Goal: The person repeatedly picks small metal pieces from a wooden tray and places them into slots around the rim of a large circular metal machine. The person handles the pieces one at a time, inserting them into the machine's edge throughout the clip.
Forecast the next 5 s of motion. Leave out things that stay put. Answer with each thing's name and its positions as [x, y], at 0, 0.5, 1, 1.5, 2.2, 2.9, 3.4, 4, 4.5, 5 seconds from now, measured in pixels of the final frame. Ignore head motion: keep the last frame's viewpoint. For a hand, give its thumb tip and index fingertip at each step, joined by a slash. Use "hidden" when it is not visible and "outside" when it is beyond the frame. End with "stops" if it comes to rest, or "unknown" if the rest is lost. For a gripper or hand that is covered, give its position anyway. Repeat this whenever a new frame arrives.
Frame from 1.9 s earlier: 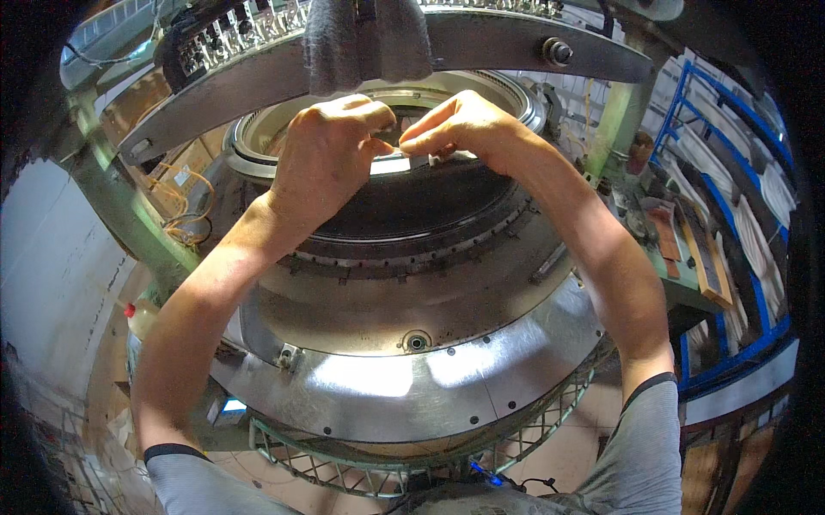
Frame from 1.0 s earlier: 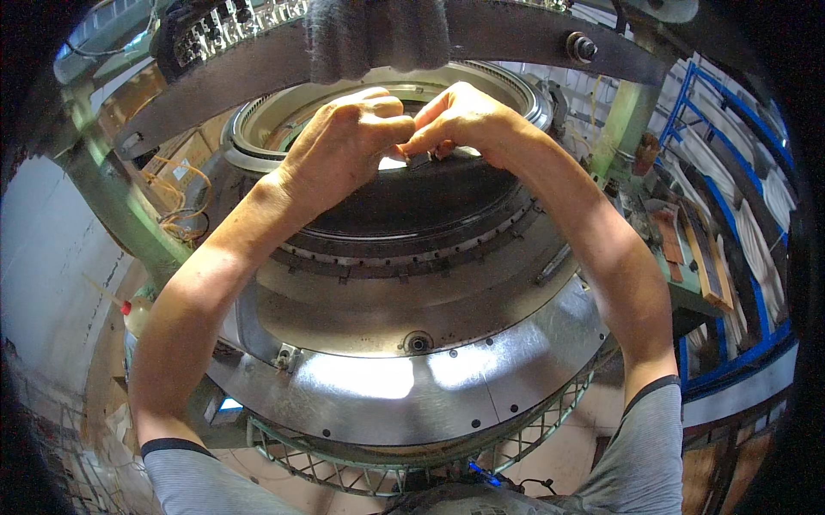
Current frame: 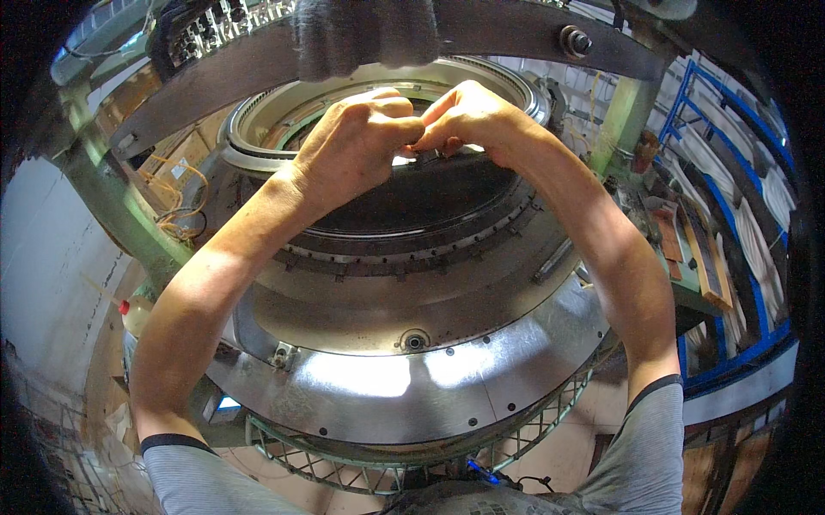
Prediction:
small stack of thin metal pieces: [427, 156] [435, 155] [447, 154] [451, 151] [445, 152] [452, 150] [461, 149] stops
left hand: [388, 143]/[407, 138] [400, 150]/[421, 143] [412, 158]/[438, 143] [432, 152]/[459, 138] [429, 145]/[438, 138] [437, 144]/[462, 135] [443, 143]/[458, 136] [450, 143]/[455, 135] [454, 145]/[457, 136] [454, 142]/[462, 135]
right hand: [420, 147]/[412, 142] [430, 146]/[422, 141] [442, 143]/[428, 137] [445, 135]/[432, 135] [440, 140]/[428, 135] [451, 135]/[437, 133] [462, 135]/[446, 132] [461, 135]/[447, 132] stops

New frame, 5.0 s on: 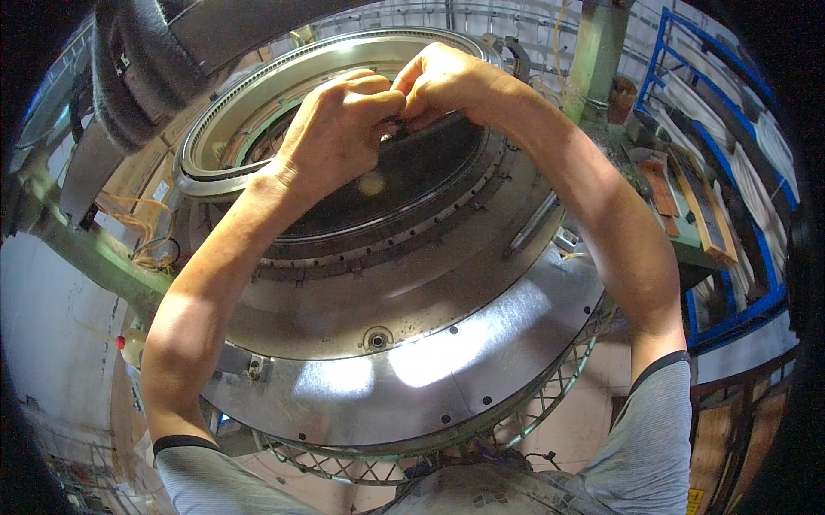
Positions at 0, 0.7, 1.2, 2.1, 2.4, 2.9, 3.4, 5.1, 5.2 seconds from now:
small stack of thin metal pieces: [398, 129] [398, 128] [395, 128] [366, 132] [359, 139] [347, 145] [338, 150] hidden hidden
left hand: [383, 125]/[388, 117] [385, 125]/[392, 113] [386, 122]/[392, 111] [358, 141]/[355, 118] [345, 154]/[343, 132] [326, 160]/[329, 130] [327, 170]/[331, 133] [329, 345]/[324, 328] [329, 346]/[325, 328]
right hand: [399, 114]/[386, 111] [399, 114]/[388, 111] [396, 115]/[385, 110] [383, 144]/[381, 125] [377, 155]/[375, 138] [366, 161]/[363, 143] [351, 166]/[348, 141] [363, 156]/[351, 128] [365, 155]/[353, 128]

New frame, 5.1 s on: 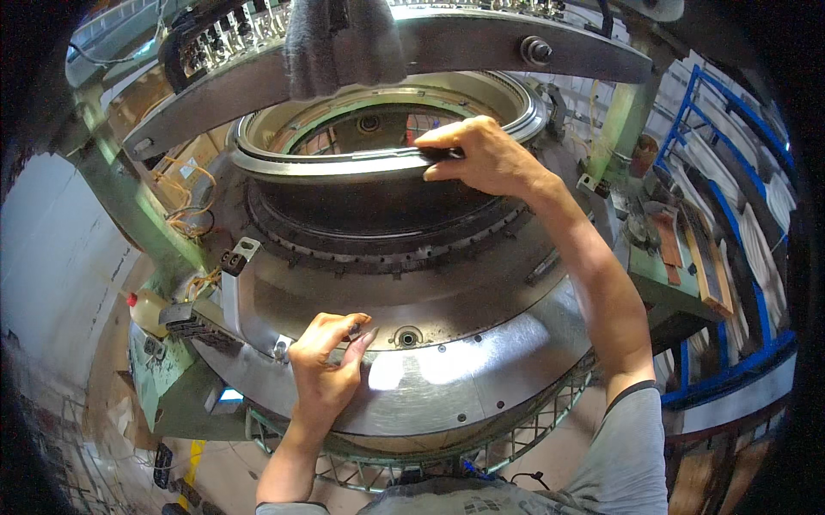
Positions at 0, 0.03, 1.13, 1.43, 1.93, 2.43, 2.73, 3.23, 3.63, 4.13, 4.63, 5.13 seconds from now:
single thin metal needle: [360, 333] [359, 333] [362, 337] [365, 337] [371, 341] [377, 345] [381, 345] [389, 350] [390, 349] hidden hidden hidden
left hand: [363, 336]/[363, 318] [363, 336]/[363, 319] [367, 338]/[366, 322] [369, 339]/[368, 323] [375, 344]/[375, 328] [379, 350]/[381, 333] [381, 352]/[381, 336] [389, 360]/[386, 345] [386, 359]/[386, 343] [369, 339]/[368, 324] [342, 331]/[333, 312] [609, 383]/[611, 371]
right hand: [424, 171]/[416, 144] [426, 171]/[419, 144] [440, 166]/[437, 142] [452, 168]/[441, 139] [435, 149]/[425, 139] [406, 154]/[402, 145] [396, 154]/[391, 145] [448, 149]/[435, 138] [443, 142]/[433, 136] [526, 151]/[518, 138] [690, 339]/[688, 334] [709, 237]/[707, 233]

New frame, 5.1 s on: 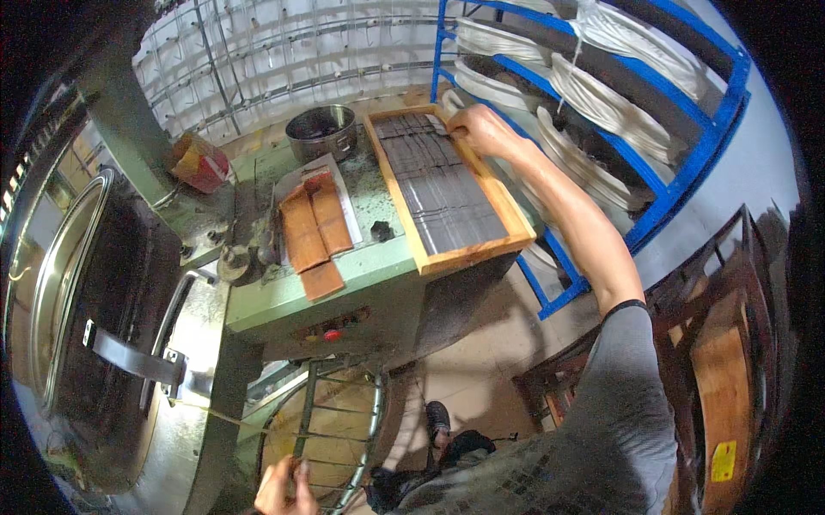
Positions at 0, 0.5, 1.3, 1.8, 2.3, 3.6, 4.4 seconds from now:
small stack of thin metal pieces: hidden [432, 124] [430, 132] [431, 135] [441, 127] [364, 309] [137, 450]
left hand: [295, 466]/[285, 457] [323, 402]/[313, 396] [429, 282]/[424, 268] [451, 244]/[443, 223] [455, 172]/[442, 173] [370, 315]/[360, 295] [134, 453]/[126, 442]
right hand: [456, 134]/[450, 131] [452, 138]/[435, 137] [455, 140]/[450, 137] [452, 138]/[447, 135] [447, 130]/[440, 129] [399, 324]/[382, 323] [131, 446]/[129, 440]

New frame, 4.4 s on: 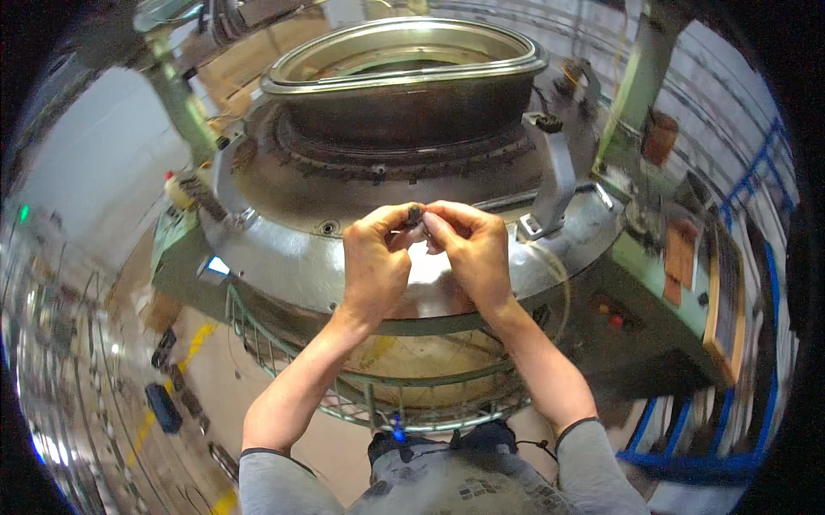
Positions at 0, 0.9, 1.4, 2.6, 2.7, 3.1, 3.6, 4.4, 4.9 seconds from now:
small stack of thin metal pieces: [423, 227] [380, 157] [378, 173] [368, 172] [369, 174] [370, 177] [374, 178] [375, 195] [369, 182]
left hand: [420, 225]/[424, 209] [373, 158]/[377, 153] [373, 173]/[380, 162] [363, 180]/[380, 152] [361, 181]/[381, 152] [360, 183]/[387, 156] [365, 186]/[383, 156] [375, 209]/[391, 164] [365, 192]/[382, 154]
right hand: [428, 218]/[424, 212] [385, 156]/[389, 153] [383, 182]/[383, 171] [368, 199]/[364, 161] [367, 200]/[362, 161] [367, 201]/[362, 149] [368, 205]/[366, 163] [373, 193]/[378, 188] [361, 210]/[361, 169]

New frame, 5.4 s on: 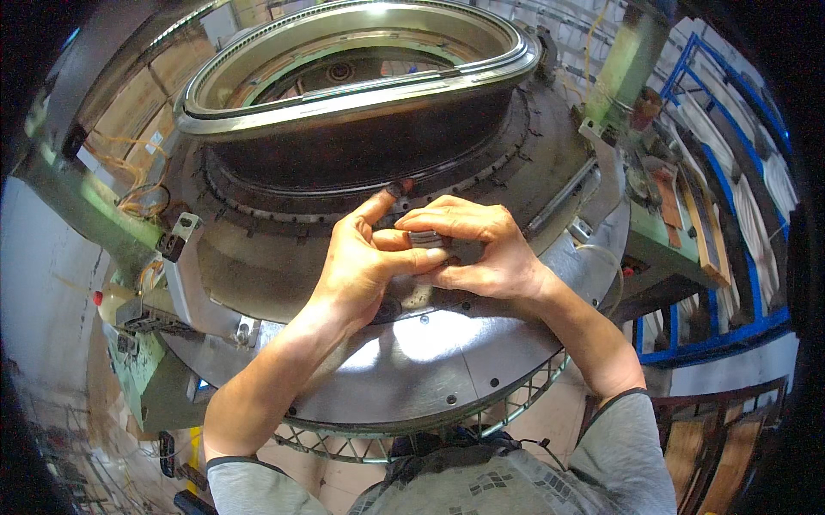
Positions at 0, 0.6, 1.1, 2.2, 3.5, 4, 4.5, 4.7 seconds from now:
small stack of thin metal pieces: [425, 239] [421, 239] [430, 250] [418, 237] [462, 49] [460, 75] [453, 86] [454, 86]
left hand: [433, 257]/[398, 190] [430, 257]/[388, 199] [417, 221]/[414, 198] [421, 248]/[399, 202] [469, 69]/[464, 44] [440, 63]/[444, 28] [429, 71]/[476, 30] [432, 73]/[474, 33]
right hand: [424, 277]/[407, 226] [415, 278]/[404, 227] [423, 277]/[415, 229] [418, 268]/[410, 222] [462, 44]/[443, 32] [450, 62]/[436, 56] [439, 79]/[434, 73] [440, 78]/[435, 74]

